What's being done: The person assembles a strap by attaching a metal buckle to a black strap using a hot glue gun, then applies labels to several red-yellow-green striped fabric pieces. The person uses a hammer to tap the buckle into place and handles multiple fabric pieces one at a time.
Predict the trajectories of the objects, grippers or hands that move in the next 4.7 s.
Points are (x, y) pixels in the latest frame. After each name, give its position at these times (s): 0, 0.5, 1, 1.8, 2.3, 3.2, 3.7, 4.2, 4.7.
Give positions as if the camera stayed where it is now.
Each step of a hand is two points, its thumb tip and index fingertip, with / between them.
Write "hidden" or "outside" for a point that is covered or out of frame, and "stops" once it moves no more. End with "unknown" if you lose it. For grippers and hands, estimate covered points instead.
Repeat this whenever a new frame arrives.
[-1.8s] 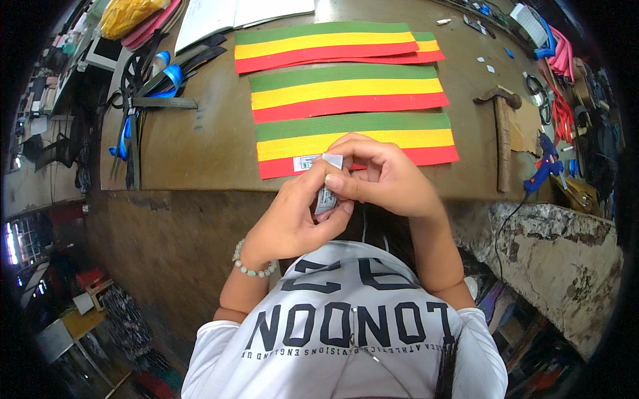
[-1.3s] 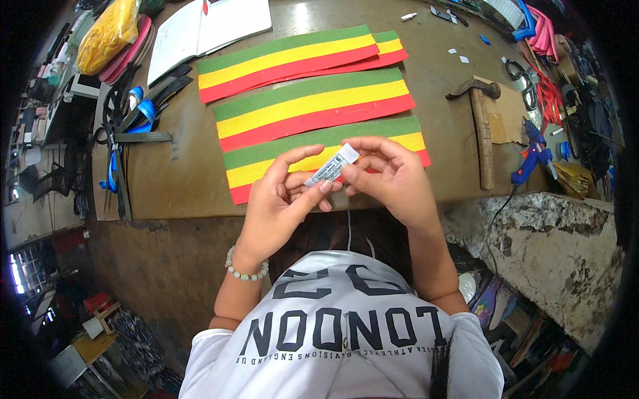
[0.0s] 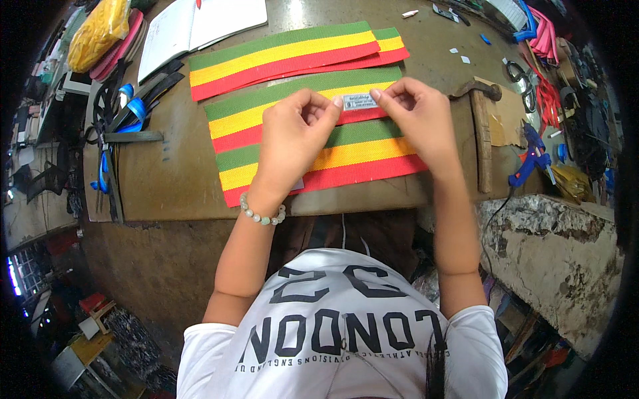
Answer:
red-yellow-green striped fabric piece: (324, 161) (324, 161) (324, 161) (324, 161) (319, 187) hidden hidden hidden hidden
red-yellow-green striped fabric piece: (300, 88) (300, 88) (300, 88) (301, 99) (316, 148) (138, 134) (150, 127) stops
red-yellow-green striped fabric piece: (284, 53) (284, 53) (284, 53) (284, 53) (284, 53) (284, 53) (318, 72) (332, 143) (326, 144)
red-yellow-green striped fabric piece: (319, 68) (319, 68) (319, 68) (319, 68) (319, 68) (319, 68) (365, 93) (330, 79) (330, 79)
small white printed label: (359, 102) (353, 113) (356, 112) (351, 107) (365, 160) (229, 114) (168, 100) stops
blue hot glue gun: (531, 157) (531, 157) (531, 157) (531, 157) (531, 157) (531, 157) (530, 150) (483, 176) (301, 210)
left hand: (342, 106)/(330, 113) (340, 116)/(323, 127) (337, 114)/(309, 122) (199, 118)/(201, 120) (239, 165)/(226, 157) (195, 97)/(160, 71) (336, 98)/(333, 52) (277, 172)/(276, 136) (254, 168)/(261, 143)
right hand: (375, 94)/(385, 99) (369, 108)/(384, 113) (375, 109)/(395, 105) (394, 90)/(399, 87) (410, 144)/(415, 122) (406, 149)/(400, 138) (521, 148)/(534, 153) (466, 178)/(496, 165) (300, 228)/(317, 197)

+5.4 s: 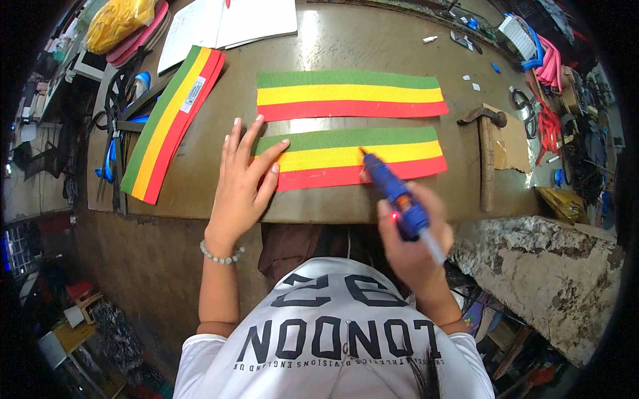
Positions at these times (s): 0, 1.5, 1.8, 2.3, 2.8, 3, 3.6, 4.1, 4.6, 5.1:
small white printed label: hidden (460, 40) (458, 40) (417, 98) (353, 194) (352, 198) (324, 222) (311, 197) (318, 192) (353, 161)
small white printed label: hidden hidden hidden hidden hidden hidden (313, 174) (289, 157) (288, 183) (288, 206)
blue hot glue gun: (396, 195) (530, 174) (523, 171) (511, 166) stops
left hand: (272, 164)/(282, 143) (278, 160)/(285, 142) (279, 159)/(283, 132) (282, 163)/(287, 144) (343, 192)/(338, 184) (343, 192)/(332, 173) (303, 167)/(309, 145) (281, 157)/(288, 133) (308, 138)/(301, 148) (299, 187)/(311, 165)
right hand: (378, 205)/(410, 182) (522, 181)/(521, 194) (459, 41)/(465, 40) (433, 90)/(428, 65) (361, 205)/(359, 184) (361, 202)/(357, 195) (329, 242)/(332, 240) (322, 223)/(322, 221) (323, 221)/(324, 230) (358, 184)/(337, 182)

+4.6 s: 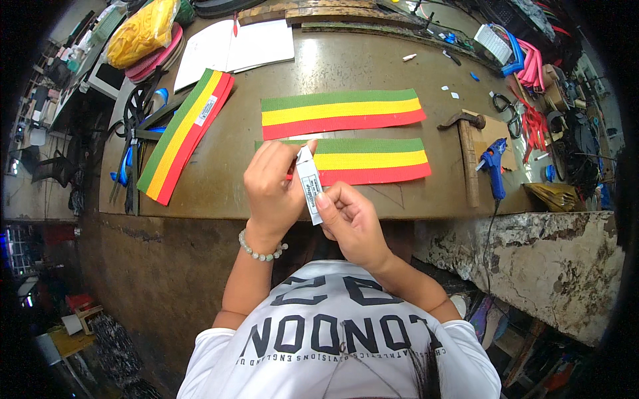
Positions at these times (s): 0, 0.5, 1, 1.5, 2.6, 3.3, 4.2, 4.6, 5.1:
small white printed label: (310, 188) (340, 161) (322, 205) (306, 180) (307, 177) hidden (314, 179) stops
small white printed label: (286, 180) (286, 201) hidden hidden hidden (289, 198) (319, 169) (362, 137) (381, 121)
left hand: (302, 143)/(296, 151) (295, 184)/(305, 167) (301, 208)/(296, 208) (291, 180)/(279, 187) (279, 173)/(265, 176) (235, 143)/(295, 132) (314, 165)/(314, 157) (343, 138)/(338, 140) (369, 121)/(352, 124)
right hand: (314, 209)/(316, 219) (343, 178)/(327, 180) (339, 201)/(334, 206) (322, 177)/(334, 183) (330, 173)/(340, 163) (295, 193)/(294, 176) (336, 180)/(333, 170) (381, 136)/(380, 138) (392, 119)/(400, 124)

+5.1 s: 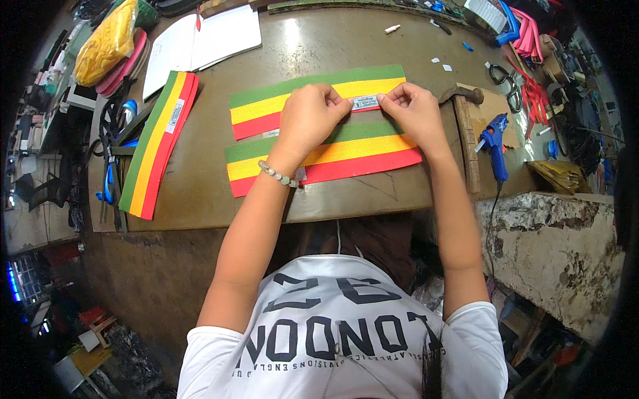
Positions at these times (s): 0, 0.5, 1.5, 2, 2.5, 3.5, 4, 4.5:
red-yellow-green striped fabric piece: (324, 155) (324, 155) (324, 155) (305, 171) hidden hidden hidden hidden
red-yellow-green striped fabric piece: (319, 96) (319, 96) (318, 120) (306, 142) (151, 146) stops
small white printed label: (365, 102) (363, 105) (387, 125) (361, 158) (170, 117) stops
wooden drawer: hidden hidden hidden hidden hidden (407, 214) (415, 236) (408, 248)
left hand: (352, 103)/(334, 108) (347, 104)/(326, 107) (225, 133)/(213, 112) (229, 150)/(219, 127) (136, 191)/(104, 197) (318, 182)/(321, 167) (319, 184)/(321, 170) (364, 214)/(375, 196)
right hand: (378, 98)/(388, 103) (381, 97)/(390, 95) (423, 101)/(427, 85) (420, 143)/(426, 122) (406, 149)/(403, 144) (436, 200)/(431, 188) (451, 239)/(436, 224) (447, 226)/(445, 221)

